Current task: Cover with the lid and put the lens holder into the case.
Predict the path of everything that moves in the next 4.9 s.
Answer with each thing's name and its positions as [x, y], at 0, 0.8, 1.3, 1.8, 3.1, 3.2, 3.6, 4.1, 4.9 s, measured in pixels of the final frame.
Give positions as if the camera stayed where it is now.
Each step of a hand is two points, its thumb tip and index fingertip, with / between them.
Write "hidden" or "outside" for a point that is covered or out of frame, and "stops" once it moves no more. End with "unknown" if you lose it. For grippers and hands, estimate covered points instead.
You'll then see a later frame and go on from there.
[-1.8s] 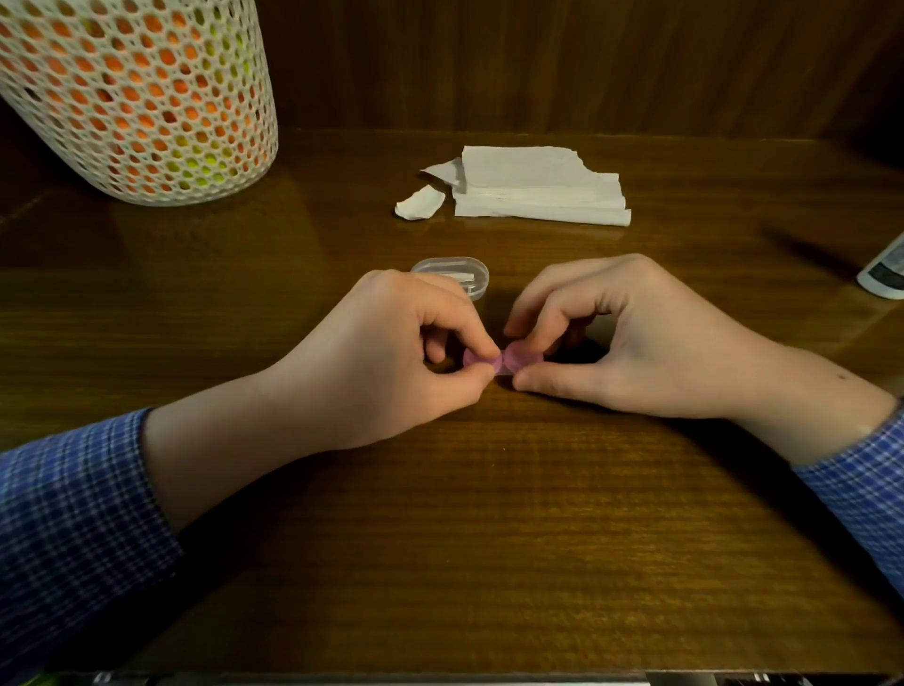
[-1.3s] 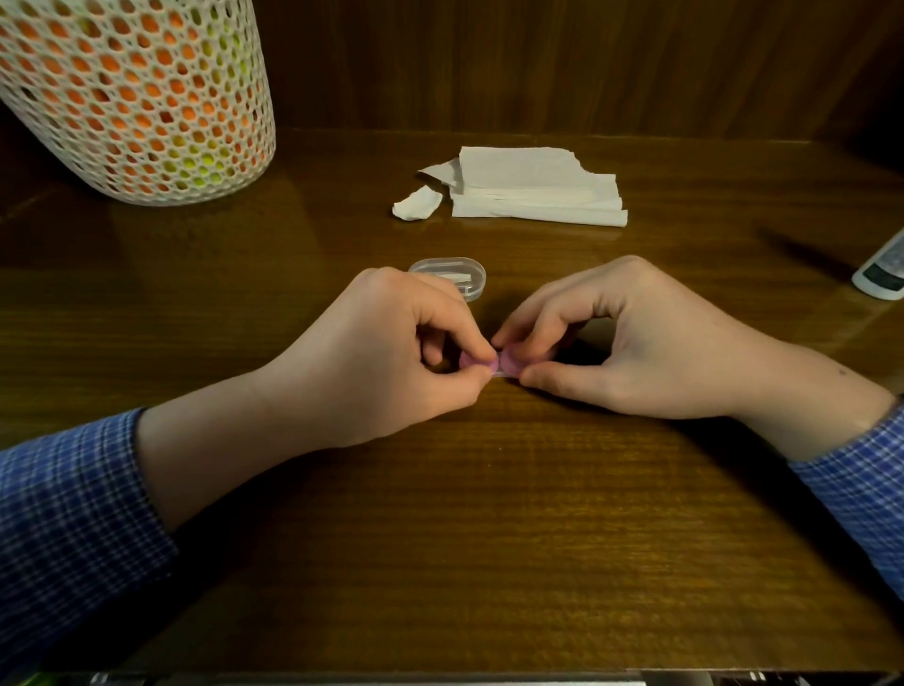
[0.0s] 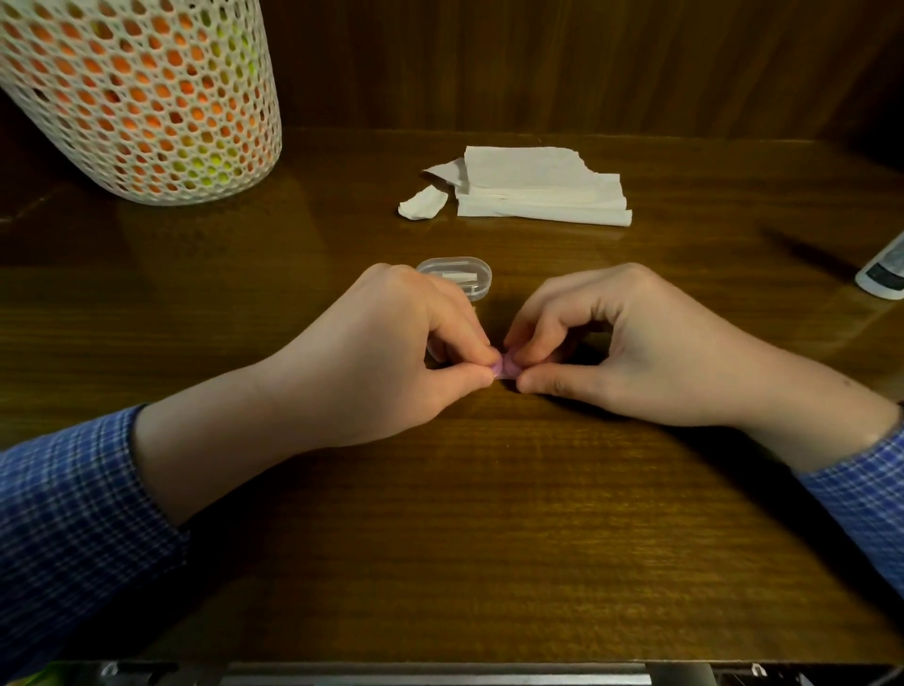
contact lens holder with pink cap: [503, 368] [500, 369] [499, 369] [502, 368] [519, 245] [520, 244] [493, 248] [484, 254] [464, 262]
left hand: [502, 370]/[515, 363] [500, 370]/[513, 367] [501, 373]/[511, 365] [498, 372]/[512, 358] [459, 310]/[461, 269] [461, 311]/[460, 264] [463, 316]/[441, 270] [460, 307]/[426, 263] [453, 311]/[418, 265]
right hand: [519, 386]/[516, 380] [510, 388]/[511, 383] [500, 384]/[510, 387] [503, 379]/[504, 371] [465, 311]/[477, 275] [466, 313]/[476, 277] [456, 323]/[476, 278] [461, 310]/[472, 268] [463, 298]/[468, 265]

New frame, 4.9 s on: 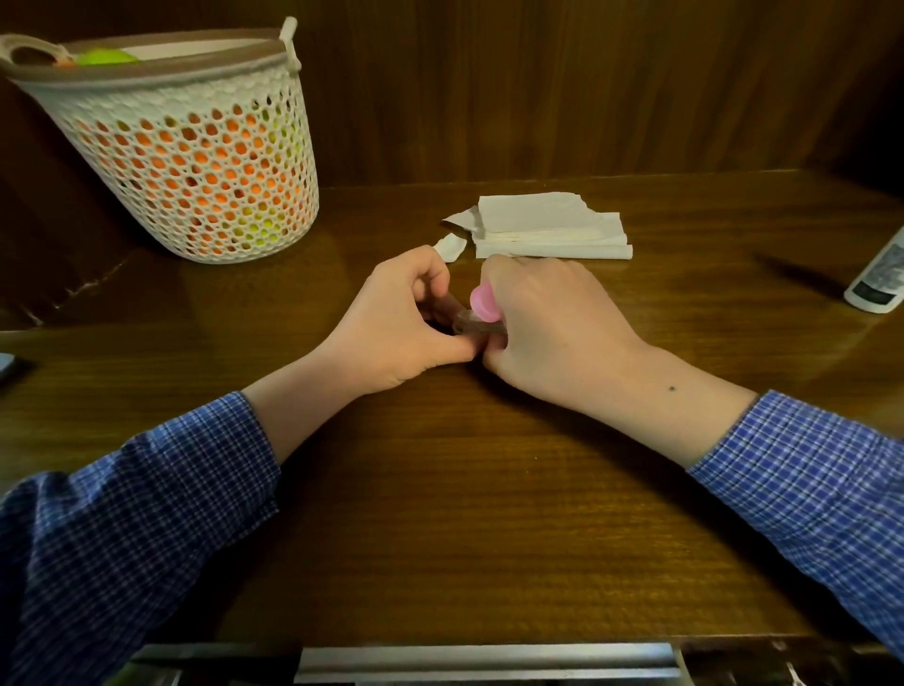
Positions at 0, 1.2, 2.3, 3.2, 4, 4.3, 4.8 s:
contact lens holder with pink cap: [487, 301] [556, 236] [497, 332] stops
clear plastic hinged case: [479, 327] [498, 327] stops
left hand: [479, 343]/[447, 305] [495, 349]/[464, 294] [499, 346]/[461, 287] [500, 348]/[464, 288] [490, 346]/[491, 306] [479, 325]/[493, 317] [476, 324]/[492, 319]
right hand: [488, 332]/[491, 304] [503, 257]/[519, 265] [499, 331]/[476, 324] [507, 337]/[486, 333] [518, 315]/[499, 309] [514, 323]/[504, 326] [508, 327]/[503, 332]

